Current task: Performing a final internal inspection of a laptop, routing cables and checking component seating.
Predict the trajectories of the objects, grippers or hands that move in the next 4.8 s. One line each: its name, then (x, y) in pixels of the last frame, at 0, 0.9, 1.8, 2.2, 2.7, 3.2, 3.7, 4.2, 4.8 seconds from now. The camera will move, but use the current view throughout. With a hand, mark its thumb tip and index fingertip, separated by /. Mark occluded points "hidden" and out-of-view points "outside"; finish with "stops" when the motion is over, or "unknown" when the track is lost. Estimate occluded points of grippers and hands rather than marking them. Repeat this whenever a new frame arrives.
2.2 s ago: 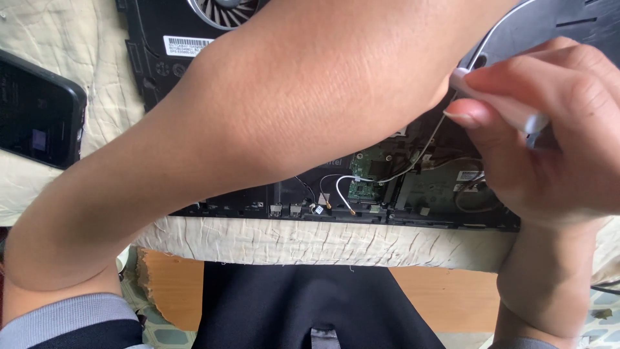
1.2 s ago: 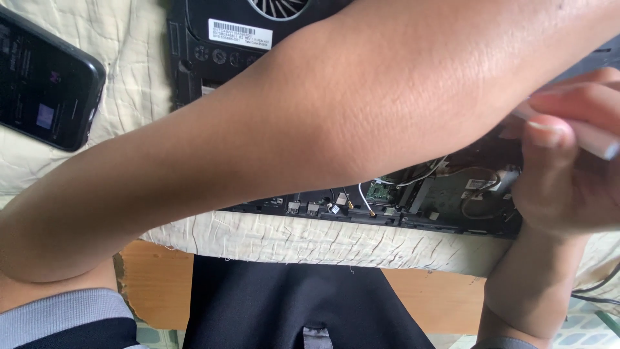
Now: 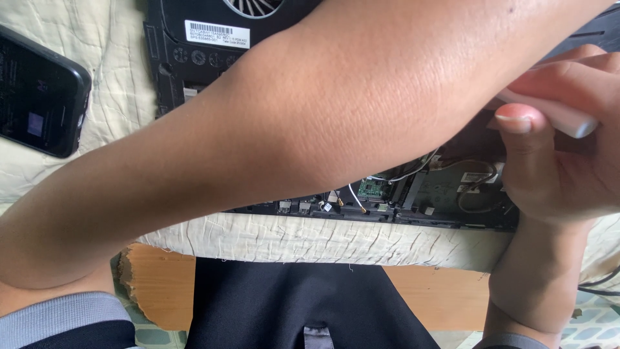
white screwdriver: (545, 111) (545, 111) (519, 116) (543, 101) (520, 99) (506, 141) (529, 155) (544, 102) (543, 96)
left hand: (292, 27)/(293, 50) (297, 32)/(298, 57) (296, 33)/(299, 60) (299, 33)/(302, 60) (446, 22)/(450, 82) (450, 15)/(459, 80) (556, 51)/(529, 66) (527, 26)/(503, 55) (521, 21)/(511, 49)
right hand: (513, 108)/(526, 77) (515, 108)/(525, 77) (483, 106)/(505, 73) (511, 90)/(516, 68) (483, 89)/(501, 57) (473, 116)/(489, 84) (505, 126)/(514, 111) (513, 92)/(533, 71) (508, 90)/(528, 63)

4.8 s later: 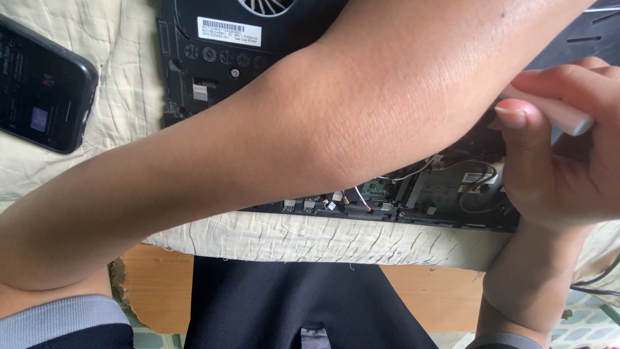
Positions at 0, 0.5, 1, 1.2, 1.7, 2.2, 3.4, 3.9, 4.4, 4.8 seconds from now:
white screwdriver: (545, 110) (551, 100) (550, 99) (552, 98) (533, 110) (545, 100) (550, 93) (552, 93) (554, 95) (531, 116)
left hand: (529, 42)/(519, 67) (498, 39)/(487, 62) unknown
right hand: (513, 103)/(530, 78) (528, 90)/(530, 73) (525, 94)/(532, 74) (529, 94)/(533, 73) (502, 96)/(526, 73) (515, 94)/(526, 71) (522, 85)/(528, 69) (523, 88)/(529, 67) (531, 89)/(535, 68) (492, 113)/(515, 79)

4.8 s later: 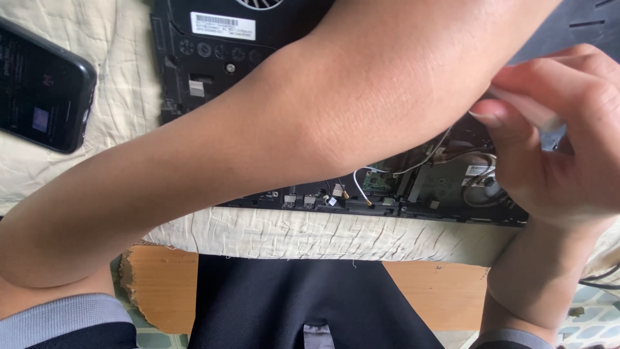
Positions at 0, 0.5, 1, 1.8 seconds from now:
white screwdriver: (525, 107) (503, 150) (516, 145) (520, 146)
left hand: (495, 31)/(499, 58) (568, 49)/(557, 55) outside outside/(525, 29)
right hand: (484, 105)/(509, 69) (461, 129)/(484, 96) (482, 125)/(496, 102) (504, 104)/(516, 105)

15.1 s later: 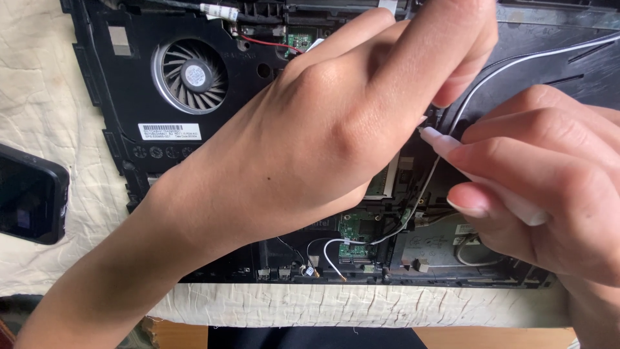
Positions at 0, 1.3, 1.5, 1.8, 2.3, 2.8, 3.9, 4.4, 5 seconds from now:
white screwdriver: (480, 180) (495, 102) (479, 133) (485, 178) (491, 156) (466, 76) (451, 106) (455, 102) (459, 106)
right hand: (457, 192)/(463, 141) (459, 167)/(486, 123) (461, 168)/(489, 126) (439, 184)/(460, 139) (451, 157)/(457, 125) (446, 48)/(455, 63) (422, 106)/(438, 102) (433, 100)/(442, 105) (430, 105)/(443, 105)

